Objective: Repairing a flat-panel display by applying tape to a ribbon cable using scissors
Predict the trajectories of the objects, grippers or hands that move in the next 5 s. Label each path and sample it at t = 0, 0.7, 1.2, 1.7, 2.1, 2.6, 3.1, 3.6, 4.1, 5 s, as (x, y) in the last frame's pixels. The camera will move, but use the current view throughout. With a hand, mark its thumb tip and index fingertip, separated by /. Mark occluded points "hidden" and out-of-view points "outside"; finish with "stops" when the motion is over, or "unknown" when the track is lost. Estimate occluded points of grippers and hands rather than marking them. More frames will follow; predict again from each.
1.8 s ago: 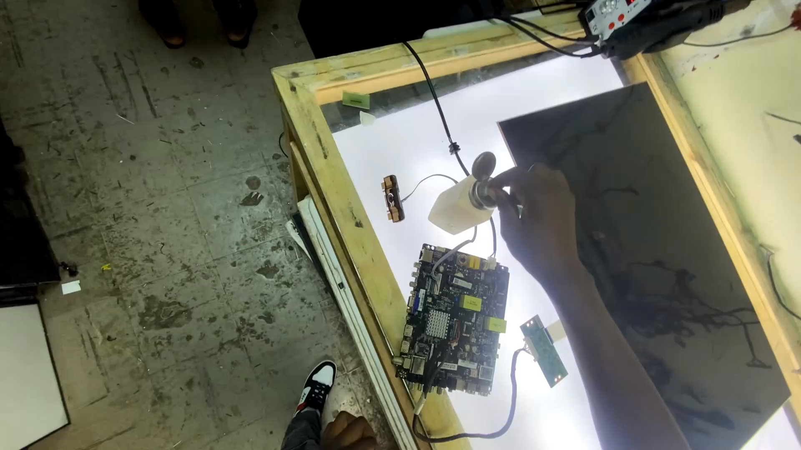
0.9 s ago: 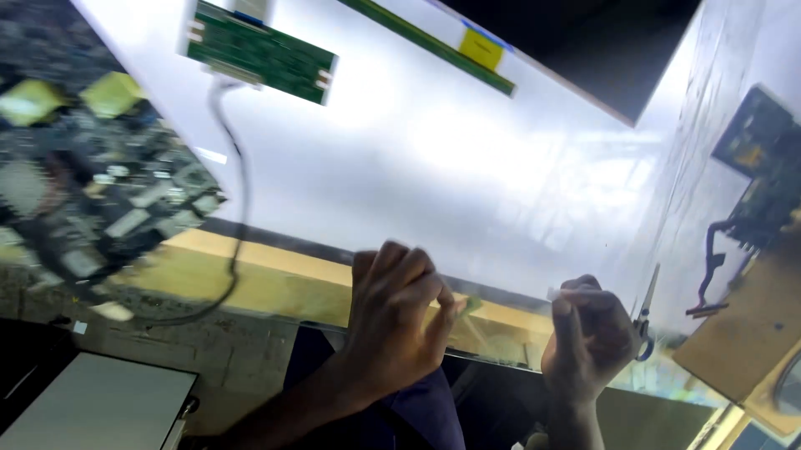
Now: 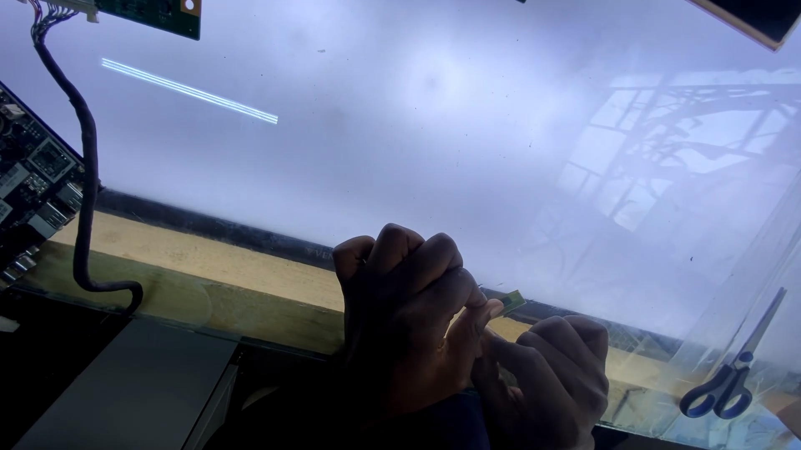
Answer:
small green flexible ribbon film with chip: (509, 302) (510, 301) (509, 300) (508, 301) (508, 302) (507, 304) (506, 302) (506, 307) (506, 306) outside
small white cotton wad: hidden hidden hidden hidden (497, 328) (501, 323) (508, 315) (517, 314) (521, 311) (305, 367)
left hand: (487, 293)/(458, 316) (489, 290)/(457, 315) (483, 291)/(456, 317) (485, 289)/(455, 317) (487, 293)/(460, 317) (486, 295)/(463, 322) (485, 297)/(456, 316) (484, 300)/(456, 321) (482, 299)/(457, 317) outside
right hand: (483, 314)/(480, 350) (487, 307)/(482, 337) (492, 306)/(485, 354) (496, 304)/(479, 341) (497, 319)/(498, 338) (506, 313)/(502, 338) (510, 306)/(509, 329) (519, 305)/(515, 328) (523, 303)/(520, 325) (305, 381)/(324, 384)

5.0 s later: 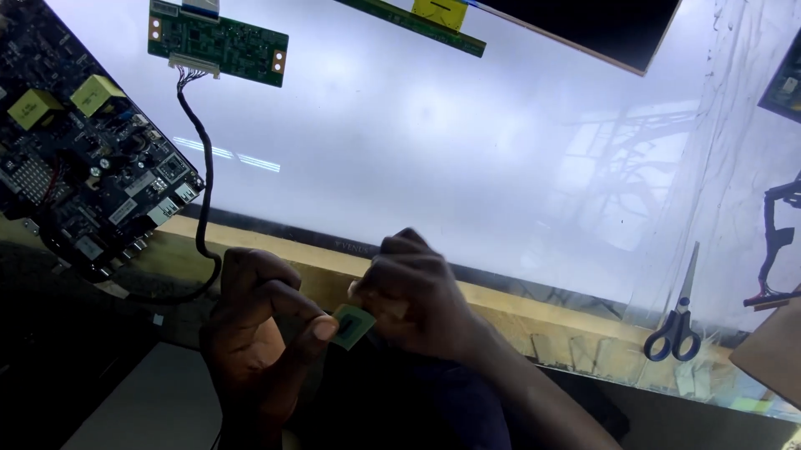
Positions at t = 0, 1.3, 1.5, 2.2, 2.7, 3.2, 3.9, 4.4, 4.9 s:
small green flexible ribbon film with chip: (350, 326) (495, 247) stops
small white cotton wad: (353, 290) (482, 281) hidden hidden hidden (483, 273) (491, 272) (500, 271) (503, 268)
left hand: (326, 315)/(317, 328) (481, 242)/(459, 258) (478, 244)/(458, 258) (478, 242)/(459, 258) (476, 241)/(457, 259) (480, 241)/(460, 257) stops
right hand: (354, 297)/(365, 304) (485, 278)/(488, 291) (478, 271)/(480, 292) (476, 259)/(476, 284) (476, 260)/(476, 287) (480, 269)/(481, 289) (496, 267)/(492, 284) (501, 268)/(499, 282) (504, 266)/(502, 277)

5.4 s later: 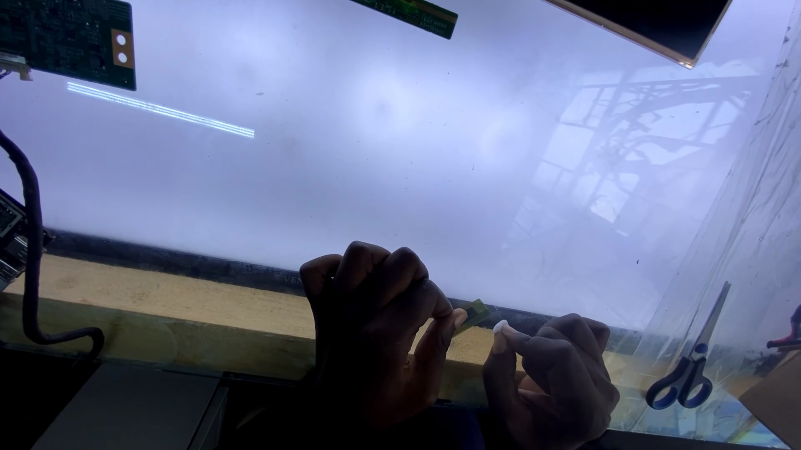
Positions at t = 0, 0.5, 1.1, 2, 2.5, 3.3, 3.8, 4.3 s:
small green flexible ribbon film with chip: (472, 315) (465, 325) (430, 349) (479, 315) stops
small white cotton wad: (501, 326) (500, 335) (462, 359) (461, 349) (460, 344) hidden hidden (465, 334)
left hand: (457, 304)/(433, 327) (448, 316)/(426, 334) (415, 335)/(392, 342) (463, 305)/(432, 327) (458, 305)/(431, 328) stops
right hand: (503, 324)/(501, 345) (499, 340)/(510, 358) (462, 367)/(469, 375) (461, 334)/(464, 366) (457, 333)/(460, 362) (450, 330)/(456, 366) (447, 335)/(455, 362) (460, 328)/(458, 351)

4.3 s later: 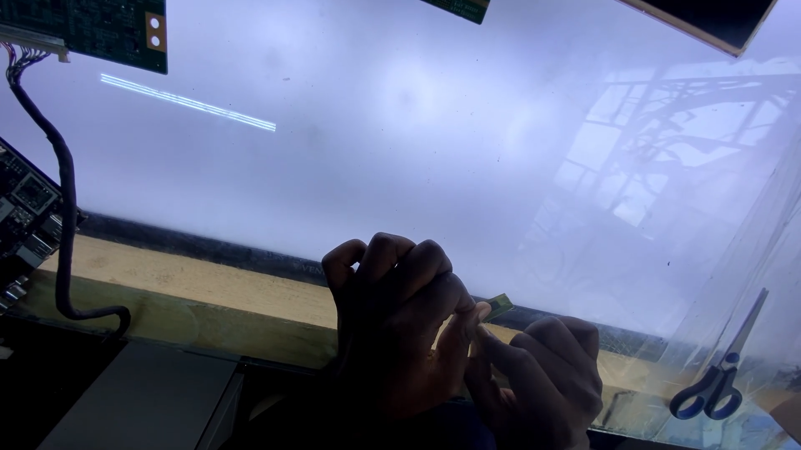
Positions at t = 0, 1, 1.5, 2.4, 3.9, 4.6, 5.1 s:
small green flexible ribbon film with chip: (497, 306) (499, 308) (501, 308) (501, 310) outside (250, 415) (476, 366)
small white cotton wad: (482, 329) (504, 327) (514, 321) (520, 317) (418, 316) (449, 299) (538, 413)
left hand: (474, 298)/(449, 318) (477, 300)/(451, 320) (481, 298)/(453, 319) (480, 300)/(455, 322) outside (208, 409)/(187, 437) (465, 351)/(431, 376)
right hand: (477, 322)/(474, 345) (507, 318)/(504, 346) (513, 315)/(513, 340) (523, 312)/(519, 342) (415, 316)/(437, 342) (445, 295)/(456, 316) (541, 418)/(549, 432)

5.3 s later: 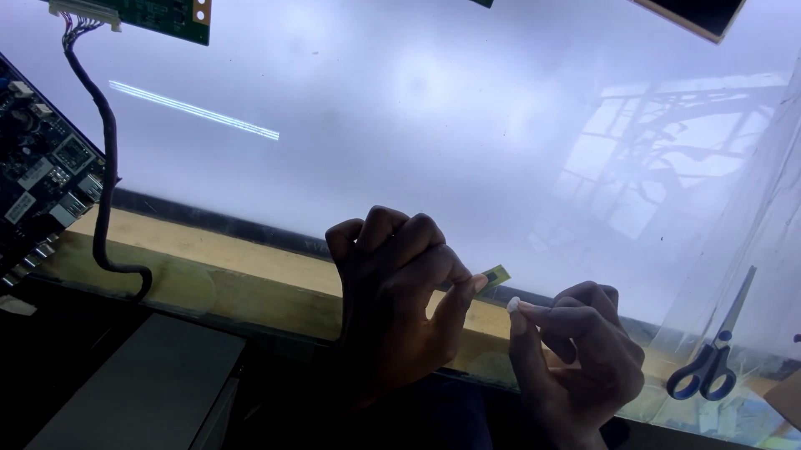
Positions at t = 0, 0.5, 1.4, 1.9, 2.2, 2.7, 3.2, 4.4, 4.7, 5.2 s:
small white cotton wad: (513, 305) (473, 305) hidden hidden hidden (476, 292) (485, 290) (506, 283) (526, 297) (530, 333)
left hand: (478, 267)/(452, 293) (468, 262)/(443, 289) (462, 260)/(443, 287) (466, 260)/(446, 284) (465, 265)/(445, 285) (467, 262)/(442, 286) (466, 265)/(444, 289) (472, 270)/(449, 288) (477, 272)/(449, 289) unknown
right hand: (513, 306)/(522, 324) (466, 300)/(473, 326) (461, 294)/(466, 323) (460, 293)/(462, 316) (466, 285)/(465, 317) (477, 286)/(477, 309) (481, 281)/(481, 300) (508, 283)/(509, 301) (526, 298)/(535, 327) (523, 342)/(531, 348)

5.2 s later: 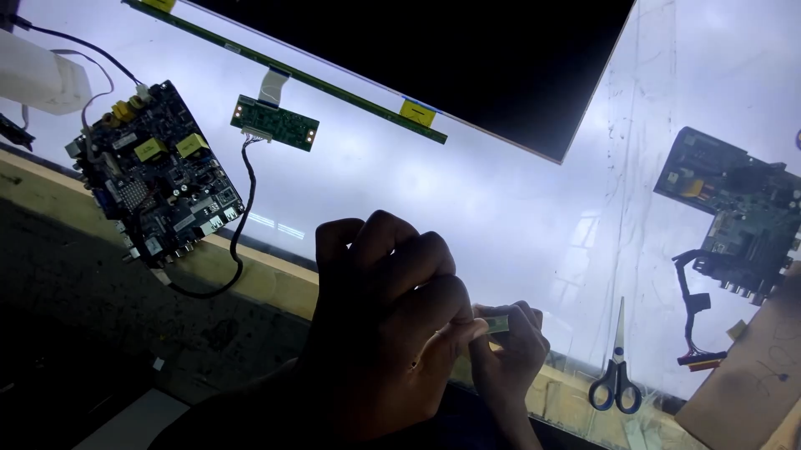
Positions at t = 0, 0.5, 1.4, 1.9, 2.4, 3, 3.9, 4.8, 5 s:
small green flexible ribbon film with chip: (496, 324) outside (421, 402) outside outside (388, 340) (458, 321) (470, 303) (469, 300)
small white cotton wad: (476, 309) (473, 301) (469, 286) (467, 293) (467, 289) (469, 275) stops
left hand: (479, 309)/(444, 325) outside (410, 388)/(369, 411) outside unknown
right hand: (470, 312)/(478, 321) (477, 319)/(481, 327) (472, 285)/(471, 292) (470, 294)/(466, 297) (471, 291)/(468, 295) (472, 286)/(489, 280) (484, 316)/(482, 310) (486, 307)/(485, 312) (484, 303)/(484, 308)

